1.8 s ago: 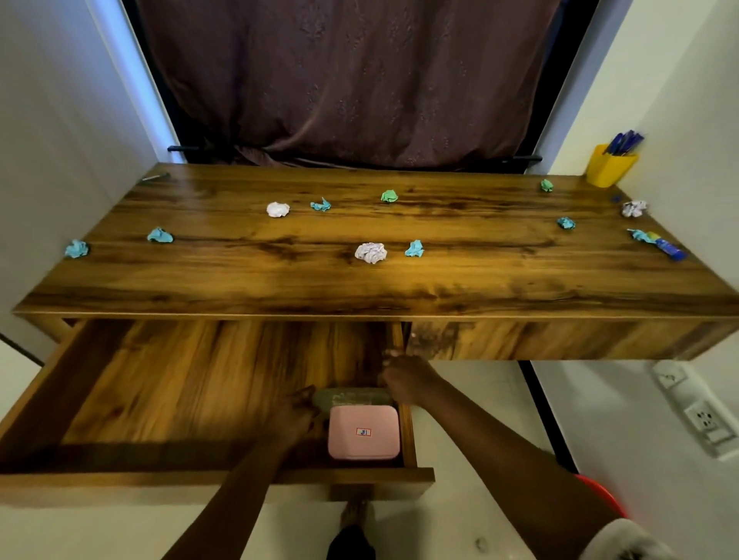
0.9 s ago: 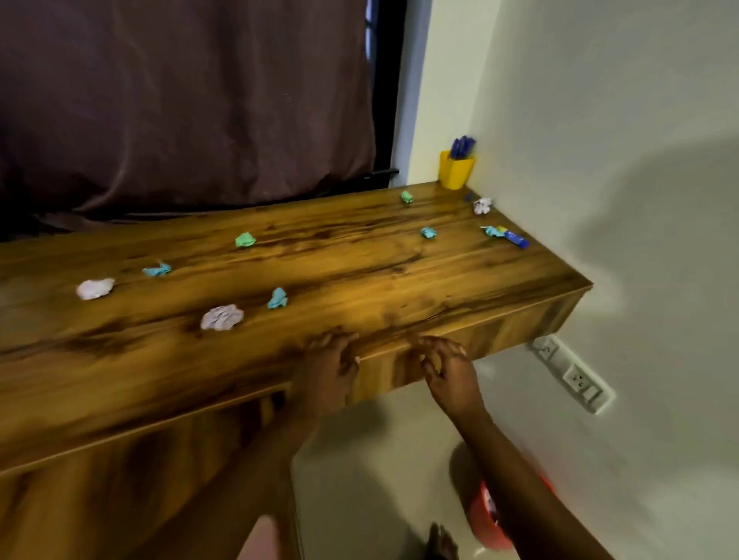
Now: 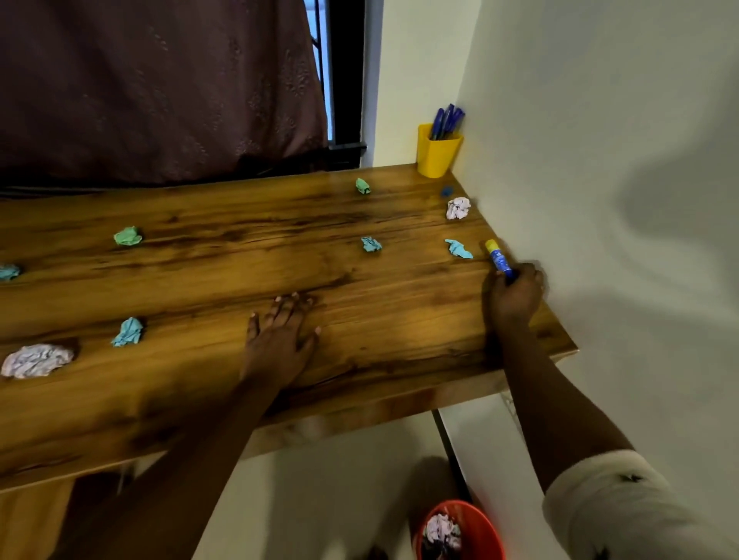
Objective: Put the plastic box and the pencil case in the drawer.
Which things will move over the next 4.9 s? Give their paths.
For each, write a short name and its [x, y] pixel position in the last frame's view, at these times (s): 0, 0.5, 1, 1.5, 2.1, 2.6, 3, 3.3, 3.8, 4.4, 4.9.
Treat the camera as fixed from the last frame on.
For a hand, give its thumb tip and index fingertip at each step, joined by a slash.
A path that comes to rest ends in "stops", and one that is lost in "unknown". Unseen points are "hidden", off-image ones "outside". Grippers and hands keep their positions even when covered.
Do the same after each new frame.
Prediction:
blue and yellow glue stick: [499, 259] [292, 396] outside hidden hidden hidden hidden hidden hidden outside outside
left hand: [316, 328]/[307, 296] [159, 501]/[181, 442] outside outside outside outside outside outside outside outside outside
right hand: [503, 272]/[514, 269] [289, 427]/[300, 429] outside outside outside outside outside outside outside outside outside

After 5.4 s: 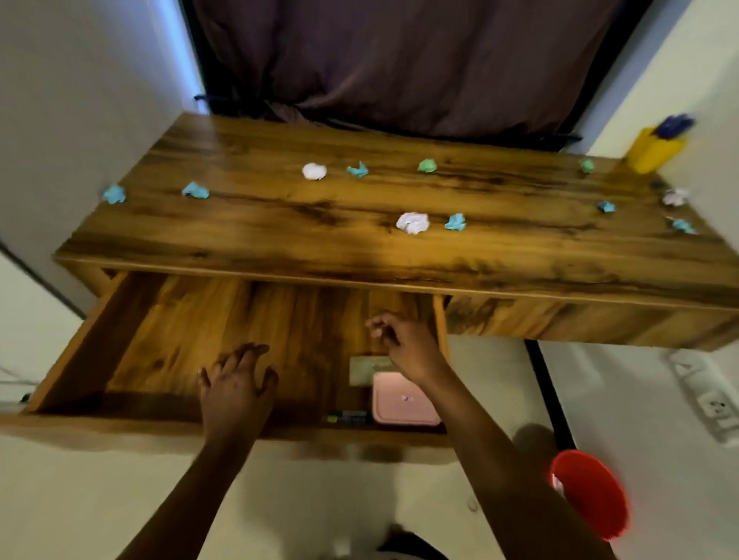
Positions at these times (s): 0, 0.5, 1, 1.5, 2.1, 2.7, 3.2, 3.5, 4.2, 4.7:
wooden drawer: [254, 364] [254, 364] [254, 364] [254, 364] [254, 364] [254, 364] [254, 364] [254, 364] [254, 364] [269, 334]
small dark blue sharpener: [658, 185] [658, 185] [658, 185] [622, 209] [542, 262] [343, 370] [341, 390] [339, 404] [339, 404] hidden
left hand: [273, 370]/[265, 349] [542, 269]/[534, 256] [583, 204]/[572, 190] [580, 201]/[569, 185] [544, 268]/[528, 255] [332, 386]/[334, 373] [276, 406]/[277, 402] [277, 408]/[279, 401] [286, 431]/[270, 395] [298, 390]/[277, 350]
right hand: [379, 334]/[364, 324] [625, 277]/[617, 269] [685, 188]/[690, 180] [657, 175]/[653, 179] [575, 248]/[547, 258] [336, 385]/[338, 366] [329, 392]/[322, 379] [332, 370]/[319, 373] [358, 375]/[350, 359] [354, 396]/[370, 360]

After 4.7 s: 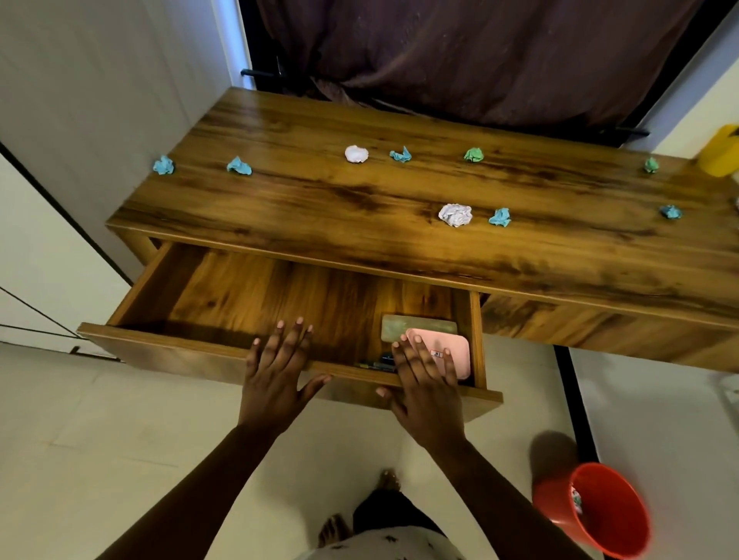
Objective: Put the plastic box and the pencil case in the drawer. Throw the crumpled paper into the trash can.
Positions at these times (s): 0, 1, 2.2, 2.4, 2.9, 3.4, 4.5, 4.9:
wooden drawer: [300, 318] [312, 274] hidden hidden hidden hidden hidden hidden
crumpled blue paper: [163, 165] [163, 165] [172, 166] [179, 162] [197, 173] [291, 168] hidden hidden
crumpled blue paper: [239, 166] [239, 166] [239, 166] [239, 166] [239, 158] [293, 163] hidden hidden
small crumpled white paper: [357, 154] [357, 154] [357, 154] [357, 154] [357, 154] [350, 155] [391, 184] hidden
crumpled blue paper: [401, 155] [401, 155] [401, 155] [401, 155] [401, 155] [401, 155] [409, 141] [403, 176]
left hand: [326, 376]/[307, 334] [353, 274]/[356, 224] [149, 178]/[150, 181] [159, 143]/[187, 153] [192, 158]/[196, 148] [289, 145]/[298, 141] [394, 158]/[394, 156] [399, 174]/[401, 163]
right hand: [380, 388]/[398, 353] [405, 299]/[405, 250] [172, 164]/[167, 157] [182, 164]/[170, 146] [238, 155]/[242, 151] [341, 142]/[342, 131] [416, 144]/[411, 137] [452, 182]/[443, 170]

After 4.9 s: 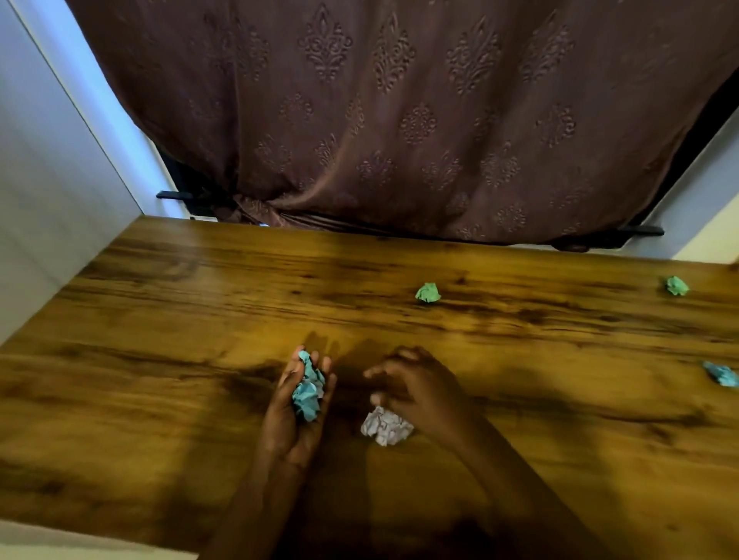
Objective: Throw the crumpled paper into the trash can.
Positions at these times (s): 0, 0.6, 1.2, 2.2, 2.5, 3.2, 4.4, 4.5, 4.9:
crumpled blue paper: [309, 367] [343, 368] [351, 352] hidden hidden hidden hidden hidden hidden
large crumpled white paper: [387, 426] [335, 389] [355, 376] [377, 417] [440, 438] [652, 349] [693, 408] [701, 418] outside
crumpled green paper: [428, 293] [428, 293] [425, 297] [386, 388] hidden hidden hidden hidden hidden
crumpled blue paper: [462, 417] [462, 417] [462, 417] [468, 408] [457, 409] [679, 328] [727, 390] [738, 401] outside
crumpled green paper: [677, 285] [677, 285] [677, 285] [677, 285] [677, 285] [683, 289] [673, 380] [682, 387] hidden
crumpled blue paper: [721, 373] [721, 373] [721, 373] [721, 373] [721, 373] [721, 373] [720, 374] [712, 375] [727, 421]
left hand: [302, 366]/[307, 346] [325, 372]/[352, 345] [347, 351]/[352, 337] [378, 404]/[388, 364] [460, 410]/[460, 380] [684, 317]/[667, 305] outside/[706, 357] outside/[718, 364] outside
right hand: [372, 392]/[362, 365] [324, 406]/[337, 384] [424, 302]/[421, 285] [465, 409]/[461, 391] [452, 416]/[468, 402] [707, 297]/[706, 283] outside [736, 386]/[727, 358] outside

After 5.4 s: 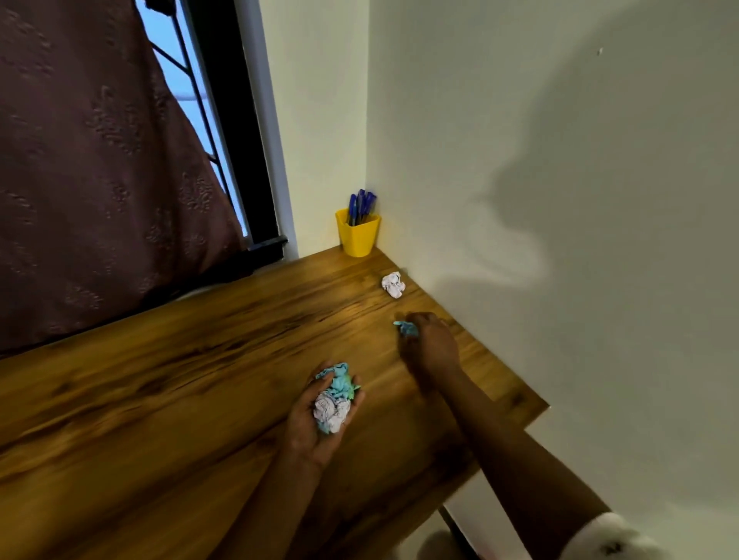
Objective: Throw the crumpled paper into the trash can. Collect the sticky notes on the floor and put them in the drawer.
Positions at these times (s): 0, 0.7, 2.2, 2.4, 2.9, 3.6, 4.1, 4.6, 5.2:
large crumpled white paper: [331, 413] [385, 355] outside hidden hidden hidden hidden hidden hidden
twisted crumpled blue paper: [406, 329] [385, 341] hidden hidden hidden hidden hidden hidden hidden
left hand: [337, 389]/[338, 359] [393, 338]/[392, 323] outside outside outside outside outside outside outside
right hand: [407, 336]/[407, 316] [397, 343]/[387, 331] outside outside outside outside outside outside outside

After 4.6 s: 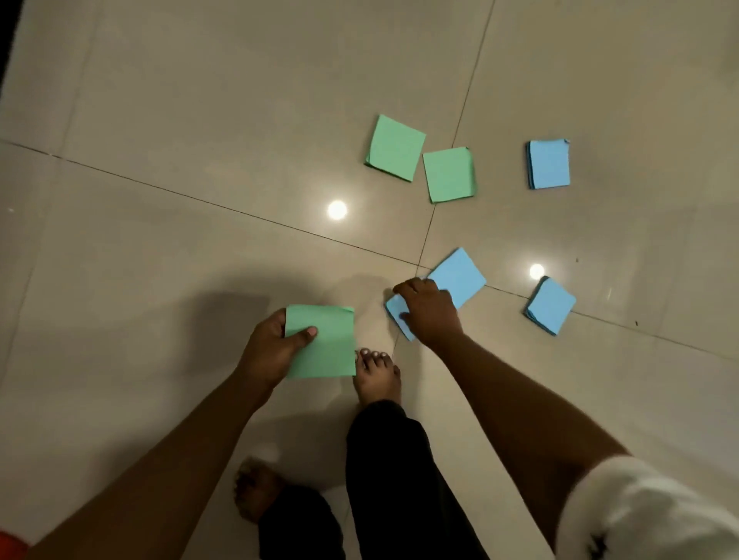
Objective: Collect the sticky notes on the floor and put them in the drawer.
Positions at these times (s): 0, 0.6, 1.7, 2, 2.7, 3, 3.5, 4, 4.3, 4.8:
blue sticky note pad: [406, 314] [411, 312] [385, 253] [372, 254] hidden hidden hidden hidden hidden hidden
blue sticky note pad: [457, 277] [457, 277] [457, 278] [440, 290] [368, 192] [323, 160] [353, 184] hidden hidden hidden
green sticky note pad: [396, 148] [396, 148] [396, 148] [396, 148] [396, 148] [393, 150] [435, 132] [424, 220] [459, 241] [454, 250]
blue sticky note pad: [551, 305] [551, 305] [551, 305] [551, 305] [551, 305] [551, 305] [551, 305] [551, 305] [554, 304] [572, 259]
left hand: [316, 328]/[314, 314] [309, 333]/[308, 313] [399, 223]/[399, 214] [383, 227]/[382, 220] [364, 169]/[369, 161] [317, 136]/[314, 128] [352, 163]/[347, 149] [426, 194]/[420, 193] [465, 219]/[461, 215] [459, 227]/[454, 224]
right hand: [402, 321]/[401, 293] [416, 305]/[419, 292] [463, 271]/[488, 250] [453, 283]/[469, 277] [426, 161]/[413, 166] [398, 160]/[412, 120] [461, 135]/[453, 139] [481, 218]/[487, 221] [545, 306]/[572, 323] [579, 278]/[578, 278]

